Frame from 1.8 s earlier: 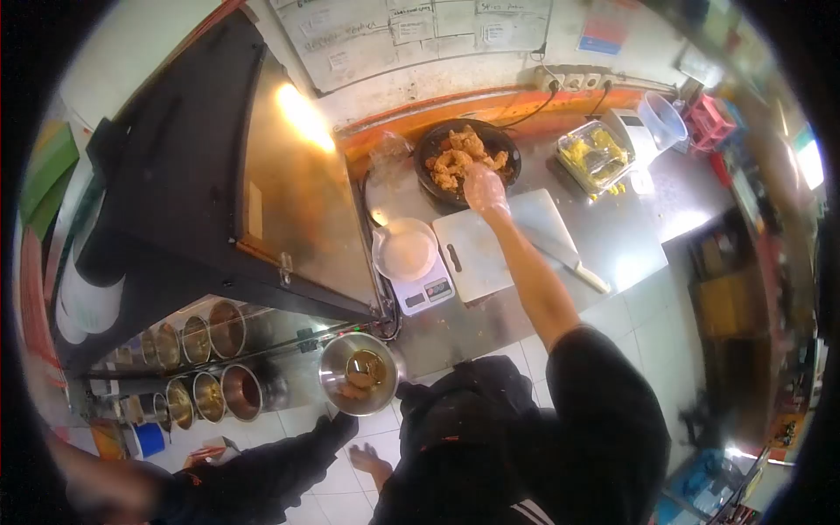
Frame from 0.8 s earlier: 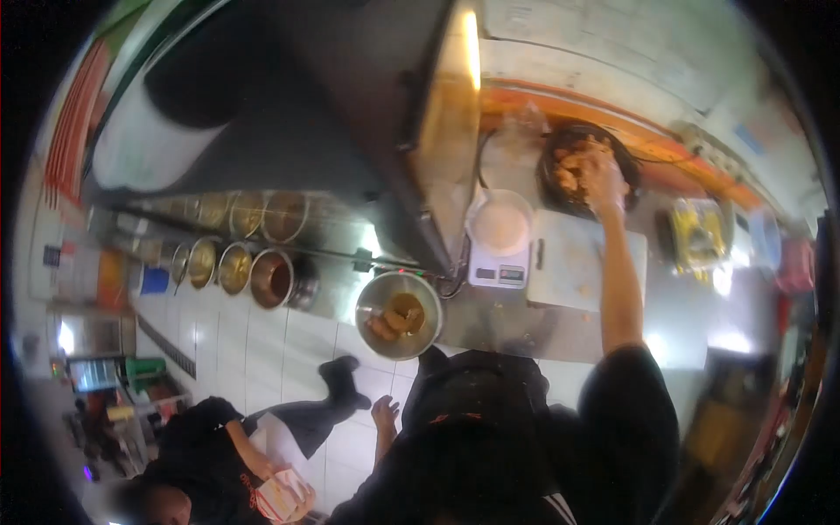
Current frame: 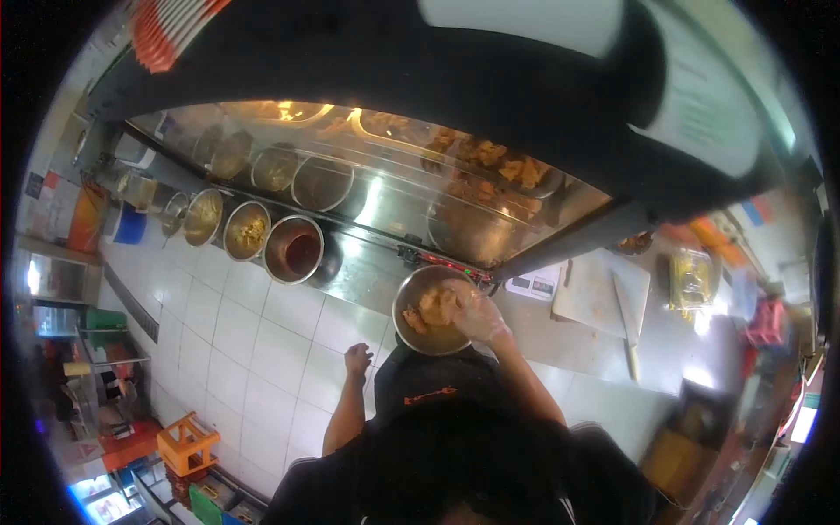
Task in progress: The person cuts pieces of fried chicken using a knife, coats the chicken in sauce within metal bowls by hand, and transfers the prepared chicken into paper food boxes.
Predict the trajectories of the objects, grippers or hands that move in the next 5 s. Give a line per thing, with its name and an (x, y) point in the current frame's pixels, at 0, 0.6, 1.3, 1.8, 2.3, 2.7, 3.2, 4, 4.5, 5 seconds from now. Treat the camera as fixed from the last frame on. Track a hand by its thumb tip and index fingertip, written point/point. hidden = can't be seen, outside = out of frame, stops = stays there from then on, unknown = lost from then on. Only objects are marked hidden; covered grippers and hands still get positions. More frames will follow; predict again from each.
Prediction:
steel bowl with yellow sauce: (437, 311) (438, 310) (528, 347) (615, 355) (627, 358) stops
fried chicken piece: (444, 304) (621, 358) (621, 358) (621, 358) (621, 358) (621, 358) hidden hidden hidden hidden
left hand: (364, 345)/(366, 344) (364, 361)/(360, 362) (372, 339)/(370, 337) (373, 351)/(367, 351) (381, 341)/(375, 341) (378, 340)/(371, 340) (304, 315)/(304, 314) (291, 273)/(289, 273) (294, 280)/(280, 282) (314, 293)/(296, 307)
right hand: (451, 299)/(448, 287) (468, 328)/(477, 328) (550, 375)/(548, 370) (587, 369)/(587, 371) (600, 365)/(589, 362) (579, 305)/(576, 306) (627, 231)/(627, 233) (678, 314)/(677, 299) (722, 284)/(724, 265) (717, 282)/(719, 266)

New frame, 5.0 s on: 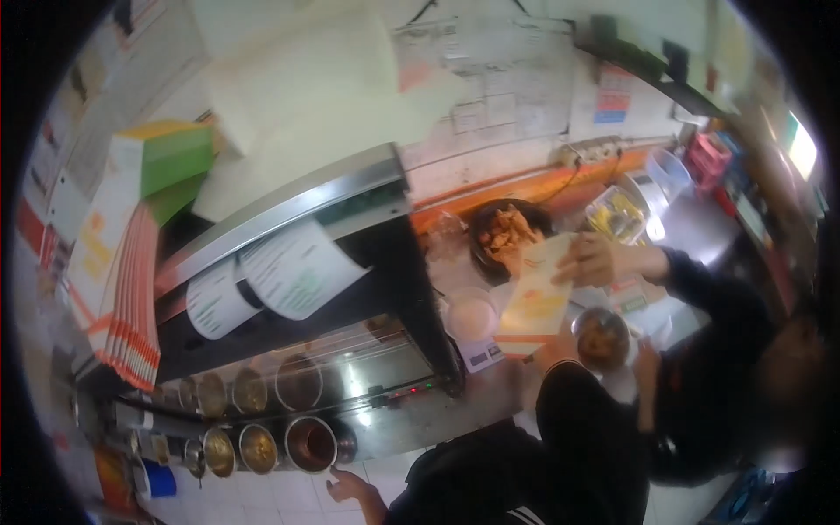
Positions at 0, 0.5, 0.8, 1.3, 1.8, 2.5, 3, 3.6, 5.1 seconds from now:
steel bowl with red sauce: (311, 444) (311, 444) (311, 444) (311, 444) (311, 444) (311, 444) (311, 444) (311, 444) (382, 449)
printed paper food bag: (539, 297) (539, 297) (532, 315) hidden (48, 210) (88, 221) (80, 240) (62, 300) hidden
left hand: (333, 468)/(328, 485) (455, 389)/(488, 385) (500, 345)/(514, 339) outside unknown
right hand: (566, 242)/(551, 235) (558, 250)/(544, 249) (572, 294)/(562, 303) (426, 120)/(387, 125) (446, 53)/(428, 63) (499, 154)/(472, 134) (558, 158)/(524, 99) (606, 196)/(581, 158) (496, 251)/(501, 247)

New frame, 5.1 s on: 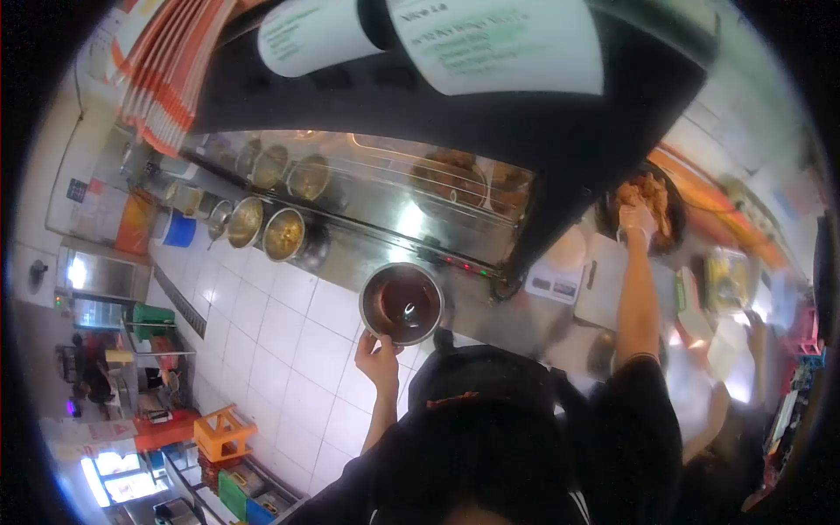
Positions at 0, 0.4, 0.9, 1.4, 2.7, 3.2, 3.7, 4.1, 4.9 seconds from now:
steel bowl with red sauce: (402, 304) (488, 337) (548, 341) (551, 334) (551, 326) (550, 315) stops
fried chicken wing: hidden hidden hidden (637, 215) (529, 309) stops
fried chicken piece: hidden hidden hidden hidden hidden hidden (649, 194) (655, 220) (553, 323)
left hand: (385, 336)/(378, 324) (454, 352)/(449, 341) (514, 348)/(514, 338) (518, 342)/(518, 333) (515, 334)/(514, 327) (515, 328)/(512, 321) stops
right hand: (626, 206)/(632, 207) (655, 219)/(660, 217) (634, 189)/(637, 191) (658, 200)/(653, 196) (647, 248)/(650, 245) (678, 207)/(680, 207) (660, 204)/(659, 194) (672, 221)/(673, 213) (609, 297)/(606, 289)

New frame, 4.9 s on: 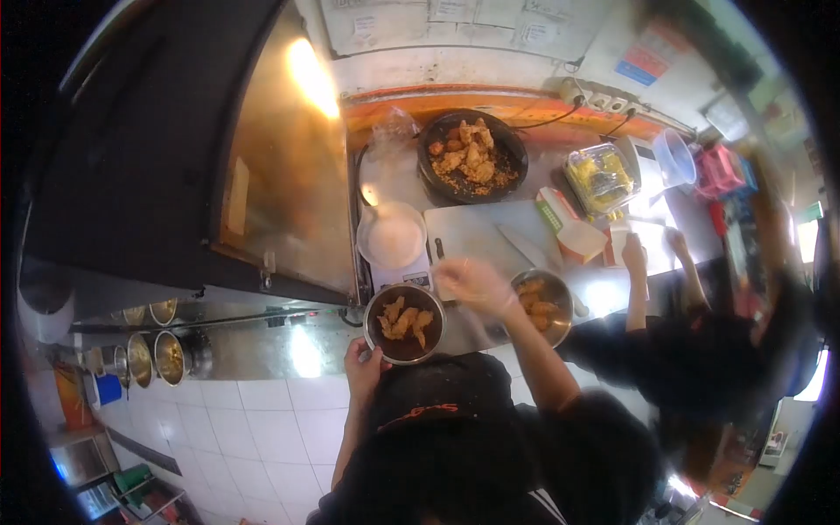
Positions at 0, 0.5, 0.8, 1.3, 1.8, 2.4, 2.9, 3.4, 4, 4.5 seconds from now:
steel bowl with red sauce: (404, 323) (405, 314) (408, 309) (412, 305) (413, 304) (414, 303) (410, 304) (406, 311) (405, 316) (403, 318)
fried chicken piece: hidden hidden hidden (471, 139) (485, 146) (476, 138) (487, 137) (451, 261) (411, 325) (434, 303)
right hand: (444, 280)/(439, 273) (474, 135)/(481, 138) (475, 143)/(481, 141) (469, 130)/(476, 132) (498, 140)/(497, 144) (485, 137)/(482, 129) (494, 124)/(492, 123) (459, 258)/(457, 260) (416, 316)/(414, 308) (453, 297)/(453, 291)

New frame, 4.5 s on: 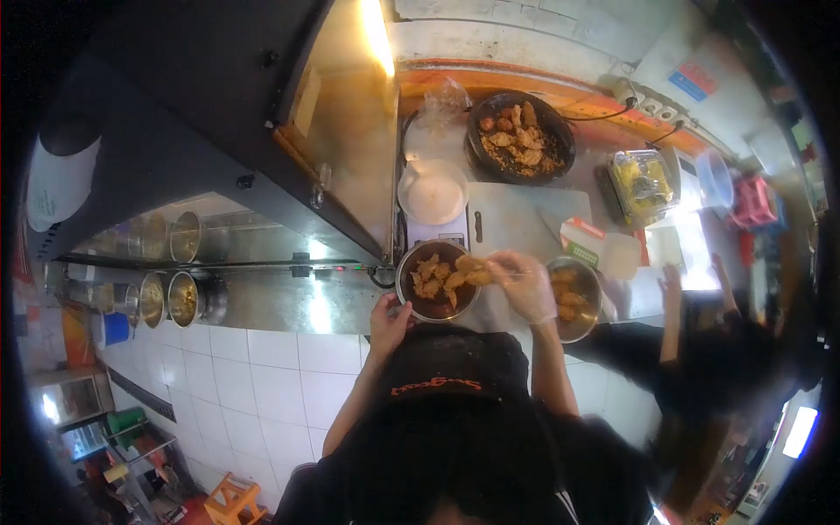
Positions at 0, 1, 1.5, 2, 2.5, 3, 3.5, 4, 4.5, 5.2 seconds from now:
fried chicken piece: (472, 269) (444, 292) (441, 290) (448, 309) (460, 300) (491, 271) (450, 283) stops
left hand: (408, 303)/(403, 296) (408, 302)/(403, 296) (409, 302)/(405, 297) (409, 302)/(404, 297) (407, 302)/(405, 297) (333, 315)/(335, 316) (329, 307)/(324, 309) stops
right hand: (492, 265)/(493, 260) (458, 278)/(457, 272) (457, 282)/(460, 280) (467, 316)/(450, 305) (485, 300)/(479, 292) (513, 273)/(513, 264) (460, 275)/(459, 267) (538, 154)/(538, 150) (543, 141)/(545, 136) (525, 135)/(524, 128)

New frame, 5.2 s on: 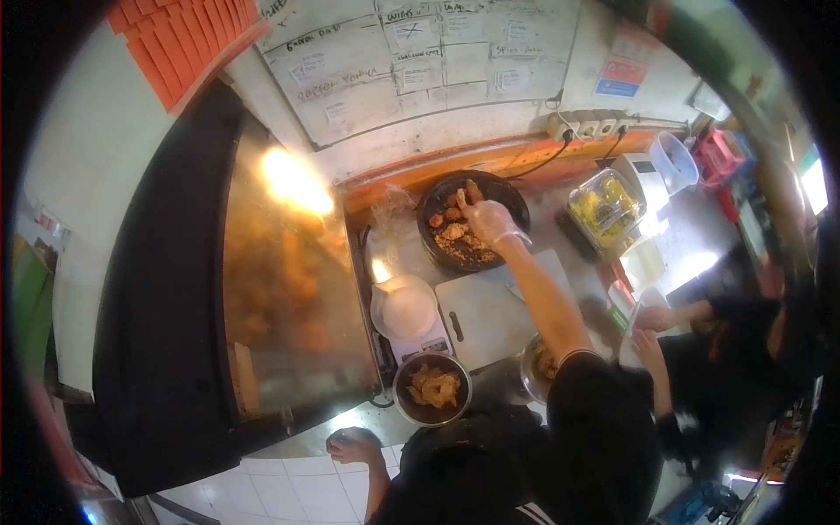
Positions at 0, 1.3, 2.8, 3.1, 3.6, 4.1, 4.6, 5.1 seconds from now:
fried chicken piece: hidden hidden (480, 237) (481, 257) (425, 403) (420, 417) (420, 417) hidden
left hand: (344, 428)/(339, 434) (344, 430)/(340, 434) (344, 428)/(340, 433) (346, 427)/(341, 432) (344, 430)/(339, 434) (344, 431)/(340, 433) (352, 427)/(348, 426) (392, 412)/(394, 407)
right hand: (473, 222)/(470, 214) (465, 237)/(464, 233) (481, 237)/(481, 232) (490, 264)/(493, 255) (435, 410)/(437, 400) (454, 391)/(451, 381) (445, 397)/(453, 375) (407, 423)/(410, 411)

